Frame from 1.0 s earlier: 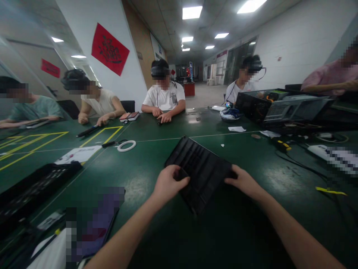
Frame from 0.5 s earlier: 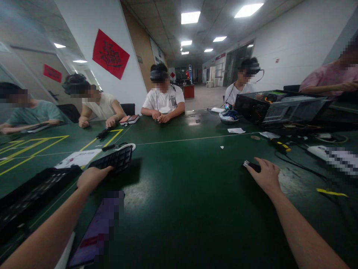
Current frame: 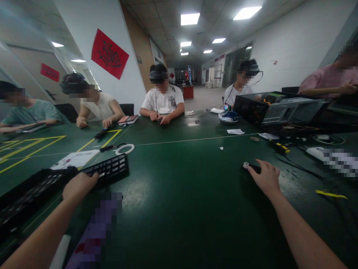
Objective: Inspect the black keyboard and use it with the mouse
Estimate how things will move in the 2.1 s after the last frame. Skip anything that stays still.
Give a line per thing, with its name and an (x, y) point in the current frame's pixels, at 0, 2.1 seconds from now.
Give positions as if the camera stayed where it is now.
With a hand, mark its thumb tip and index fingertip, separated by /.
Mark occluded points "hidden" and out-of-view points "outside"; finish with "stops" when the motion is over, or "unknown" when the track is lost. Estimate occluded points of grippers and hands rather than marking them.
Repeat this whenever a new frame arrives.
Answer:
left hand: (102, 174)/(92, 182) (111, 171)/(99, 179)

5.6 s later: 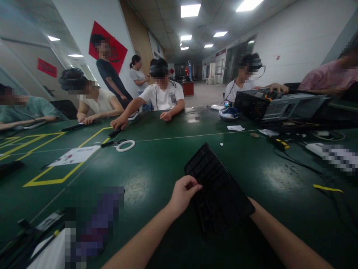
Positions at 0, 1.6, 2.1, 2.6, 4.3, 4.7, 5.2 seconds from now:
black keyboard panel: (218, 188) hidden (218, 188) (201, 173) (96, 172) stops
left hand: (201, 186)/(197, 188) (194, 186)/(197, 185) (202, 193)/(198, 174) (186, 177)/(181, 166) (81, 186)/(81, 187) (92, 184)/(91, 189) (107, 171)/(90, 177)

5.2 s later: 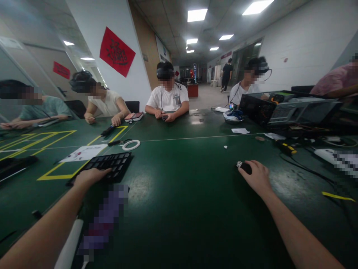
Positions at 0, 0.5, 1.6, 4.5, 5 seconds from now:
black keyboard panel: (104, 169) (126, 154) hidden hidden (218, 192)
black mouse: (244, 167) (233, 168) hidden hidden hidden
left hand: (114, 168)/(98, 173) (130, 159)/(121, 165) (191, 189)/(188, 177) (193, 188)/(194, 187) (202, 197)/(198, 181)
right hand: (240, 168)/(245, 163) (231, 172)/(231, 163) unknown

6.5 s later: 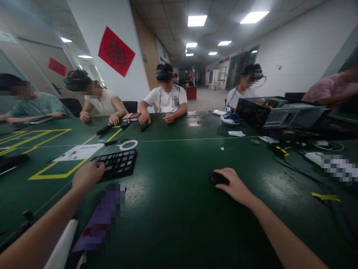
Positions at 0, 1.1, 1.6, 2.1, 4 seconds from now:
black mouse: (219, 179) (253, 169) (253, 169) (243, 170) hidden
left hand: (106, 165)/(101, 172) (86, 181)/(87, 178) unknown
right hand: (219, 184)/(216, 171) (250, 167)/(258, 163) (248, 168)/(255, 164) (239, 171)/(242, 164) unknown

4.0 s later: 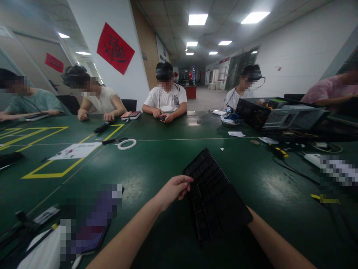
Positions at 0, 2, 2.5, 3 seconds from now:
black keyboard panel: hidden hidden (216, 195) (198, 177)
left hand: (191, 184)/(193, 182) (192, 190)/(195, 188) (202, 201)/(197, 185) (187, 180)/(182, 174)

